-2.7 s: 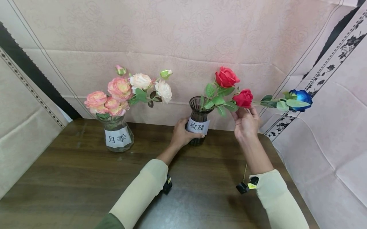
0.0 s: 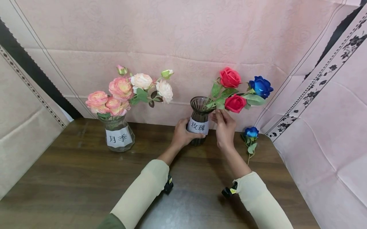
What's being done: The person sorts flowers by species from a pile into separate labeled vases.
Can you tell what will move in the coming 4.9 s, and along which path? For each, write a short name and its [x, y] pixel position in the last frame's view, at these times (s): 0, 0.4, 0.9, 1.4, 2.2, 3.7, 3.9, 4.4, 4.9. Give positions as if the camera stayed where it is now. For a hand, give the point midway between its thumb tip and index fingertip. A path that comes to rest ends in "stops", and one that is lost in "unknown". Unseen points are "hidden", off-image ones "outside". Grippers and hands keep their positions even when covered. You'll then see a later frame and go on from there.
blue rose: [251, 137] [251, 137] [251, 137] [251, 137] [251, 137] [250, 137] [248, 136] [255, 132] [267, 123]
right hand: [214, 109] [215, 115] [221, 124] [229, 133] [243, 147] [243, 162] [240, 160] [235, 151] [240, 141]

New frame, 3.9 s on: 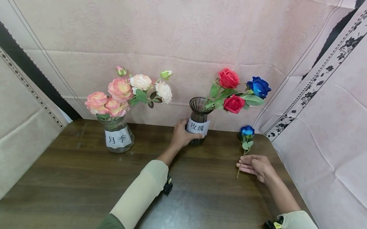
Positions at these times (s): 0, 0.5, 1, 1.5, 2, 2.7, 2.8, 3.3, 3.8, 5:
blue rose: [247, 136] [254, 131] [265, 123] [282, 116] [284, 106] [278, 96] [278, 96] [271, 88] [261, 86] [246, 90]
right hand: [239, 160] [234, 151] [238, 141] [243, 130] [241, 118] [231, 106] [229, 104] [222, 102] [216, 106] [213, 118]

